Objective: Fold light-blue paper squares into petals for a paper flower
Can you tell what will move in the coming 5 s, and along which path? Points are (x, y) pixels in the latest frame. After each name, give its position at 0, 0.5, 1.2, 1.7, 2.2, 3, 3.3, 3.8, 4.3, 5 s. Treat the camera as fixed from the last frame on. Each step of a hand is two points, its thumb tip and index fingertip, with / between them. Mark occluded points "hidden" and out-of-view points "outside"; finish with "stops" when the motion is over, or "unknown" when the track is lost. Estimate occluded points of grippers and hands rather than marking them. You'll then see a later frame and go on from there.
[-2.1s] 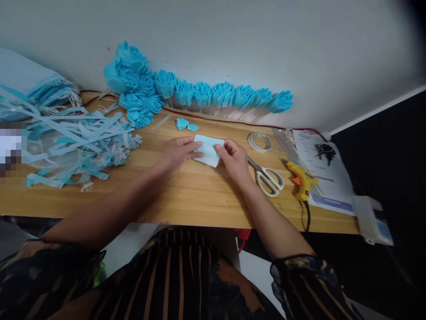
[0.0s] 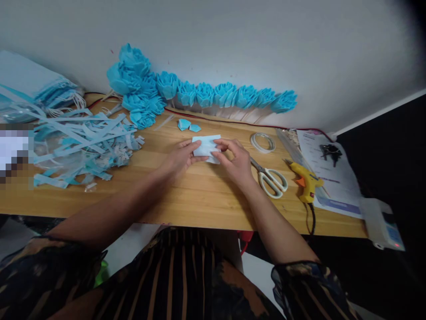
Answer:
bunch of light-blue paper squares: (206, 148) (195, 133) (203, 138) (209, 148) (200, 139) (194, 129) (195, 131) (201, 136) (209, 147) (199, 140)
folded light-blue paper piece: hidden hidden hidden hidden (216, 147) (214, 160) (213, 161) (208, 162) (213, 164) (213, 164)
left hand: (201, 141)/(205, 142) (186, 128)/(191, 127) (195, 133)/(200, 132) (204, 142)/(209, 142) (197, 136)/(202, 136) (188, 125)/(190, 122) (188, 125)/(188, 119) (194, 132)/(196, 132) (205, 143)/(208, 142) (198, 135)/(200, 136)
right hand: (212, 152)/(211, 145) (221, 155)/(217, 147) (224, 146)/(220, 146) (218, 146)/(226, 153) (229, 140)/(227, 145) (221, 158)/(219, 151) (221, 159)/(222, 150) (212, 164)/(210, 161) (218, 145)/(225, 152) (234, 137)/(234, 142)

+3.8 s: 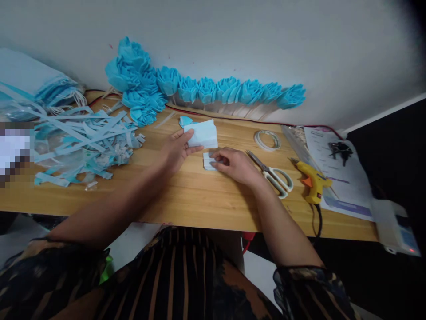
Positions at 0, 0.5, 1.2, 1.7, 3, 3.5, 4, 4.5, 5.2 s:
bunch of light-blue paper squares: (202, 134) (211, 145) (200, 138) (195, 127) (201, 137) (194, 137) (204, 136) (214, 144) (203, 142)
folded light-blue paper piece: hidden hidden (223, 139) (214, 155) (210, 162) (218, 164) stops
left hand: (194, 130)/(197, 130) (206, 141)/(210, 141) (199, 133)/(201, 134) (186, 123)/(190, 121) (194, 130)/(196, 131) (185, 131)/(191, 130) (196, 128)/(201, 126) (210, 138)/(213, 136) (202, 136)/(205, 135)
right hand: (213, 163)/(212, 160) (220, 144)/(227, 151) (236, 135)/(237, 140) (223, 152)/(225, 142) (216, 157)/(215, 154) (229, 143)/(228, 151) (235, 134)/(233, 146) (220, 145)/(227, 147) (232, 137)/(236, 152)

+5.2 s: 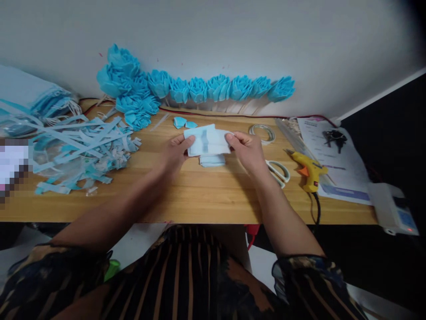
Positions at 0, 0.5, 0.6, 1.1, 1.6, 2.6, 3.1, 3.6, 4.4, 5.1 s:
bunch of light-blue paper squares: (198, 140) (186, 124) (187, 125) (198, 133) (196, 134) (203, 138) (189, 128) (191, 130) (207, 146) (190, 129)
folded light-blue paper piece: (219, 142) (212, 152) (211, 153) (212, 156) (213, 160) (213, 160) (213, 160) hidden hidden hidden
folded light-blue paper piece: hidden hidden hidden hidden hidden (211, 149) (219, 147) (212, 156) (212, 160) (212, 160)
left hand: (196, 134)/(199, 134) (180, 122)/(183, 119) (181, 122)/(182, 119) (191, 131)/(195, 130) (191, 132)/(193, 131) (200, 138)/(202, 140) (183, 125)/(185, 121) (186, 127)/(187, 124) (203, 141)/(205, 142) (185, 127)/(187, 126)
right hand: (225, 133)/(231, 147) (217, 148)/(217, 139) (217, 149)/(215, 140) (217, 152)/(215, 143) (227, 133)/(226, 138) (214, 142)/(227, 152) (222, 143)/(223, 140) (217, 152)/(215, 142) (211, 145)/(224, 152) (227, 136)/(227, 135)

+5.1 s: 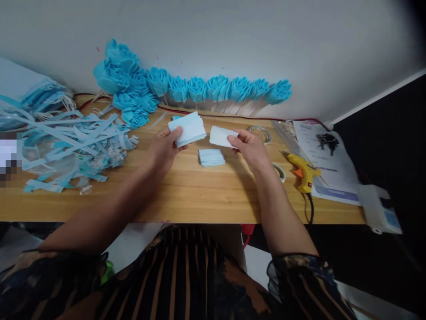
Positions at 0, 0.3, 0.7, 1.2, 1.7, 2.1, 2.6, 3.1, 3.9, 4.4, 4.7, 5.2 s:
bunch of light-blue paper squares: (188, 129) (189, 129) (190, 131) (195, 136) (204, 145) (194, 138) (190, 130) (190, 131) (192, 134) (200, 142) (205, 145) (190, 131)
folded light-blue paper piece: (223, 137) (212, 151) (210, 155) (210, 159) (210, 159) (210, 159) hidden hidden hidden hidden hidden hidden
folded light-blue paper piece: hidden hidden hidden hidden hidden (214, 140) (212, 151) (211, 154) (210, 155) (209, 160) stops
left hand: (184, 126)/(186, 125) (185, 126)/(187, 124) (186, 127)/(187, 127) (190, 132)/(192, 132) (202, 140)/(203, 142) (194, 133)/(197, 134) (185, 125)/(186, 126) (185, 128)/(187, 127) (187, 131)/(190, 130) (196, 136)/(197, 137) (203, 142)/(203, 143) (187, 127)/(188, 127)
right hand: (225, 136)/(225, 136) (216, 149)/(214, 139) (215, 152)/(212, 142) (223, 135)/(219, 138) (210, 143)/(221, 152) (221, 137)/(224, 142) (218, 149)/(217, 137) (217, 153)/(214, 141) (214, 157)/(212, 143) (216, 139)/(216, 146) (208, 145)/(221, 152) (224, 134)/(229, 143)

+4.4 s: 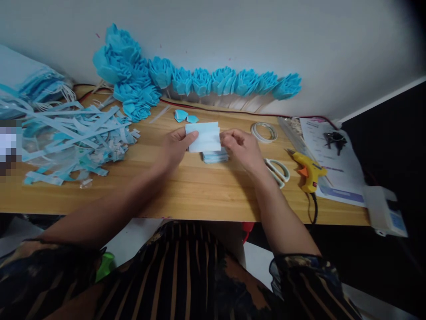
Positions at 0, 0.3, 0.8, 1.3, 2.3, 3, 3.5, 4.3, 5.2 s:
bunch of light-blue paper squares: (204, 137) (209, 140) (193, 126) (194, 125) (195, 127) (197, 130) (202, 135) (193, 126) (196, 128)
folded light-blue paper piece: hidden hidden (226, 133) (214, 146) (215, 152) (210, 154) (215, 155) (215, 155) hidden
folded light-blue paper piece: hidden hidden hidden hidden hidden hidden hidden (223, 136) (214, 152)
left hand: (199, 131)/(201, 132) (207, 138)/(207, 139) (190, 121)/(191, 121) (190, 122)/(191, 123) (193, 124)/(192, 125) (193, 128)/(195, 129) (199, 131)/(201, 132) (191, 123)/(191, 122) (194, 125)/(194, 125)
right hand: (220, 134)/(220, 142) (212, 141)/(225, 149) (229, 129)/(233, 140) (217, 142)/(225, 148) (215, 143)/(222, 157) (213, 162)/(208, 149) (225, 131)/(223, 146) (226, 136)/(229, 141) (223, 142)/(223, 138)

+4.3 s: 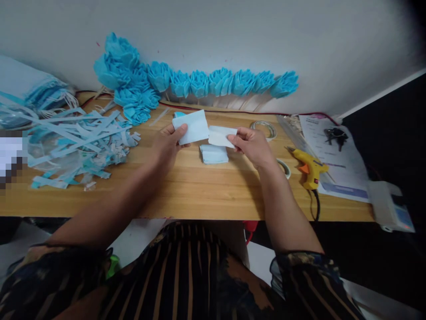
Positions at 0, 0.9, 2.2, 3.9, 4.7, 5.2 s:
bunch of light-blue paper squares: (192, 127) (195, 129) (199, 135) (205, 138) (192, 127) (193, 128)
folded light-blue paper piece: (222, 136) (214, 152) (212, 155) (214, 158) hidden hidden
folded light-blue paper piece: hidden hidden hidden (211, 144) (214, 146) (213, 153)
left hand: (190, 124)/(190, 123) (193, 126)/(193, 127) (194, 133)/(197, 132) (205, 136)/(205, 137) (189, 123)/(189, 121) (191, 124)/(189, 122)
right hand: (224, 136)/(228, 141) (222, 142)/(222, 138) (220, 160)/(218, 156) unknown

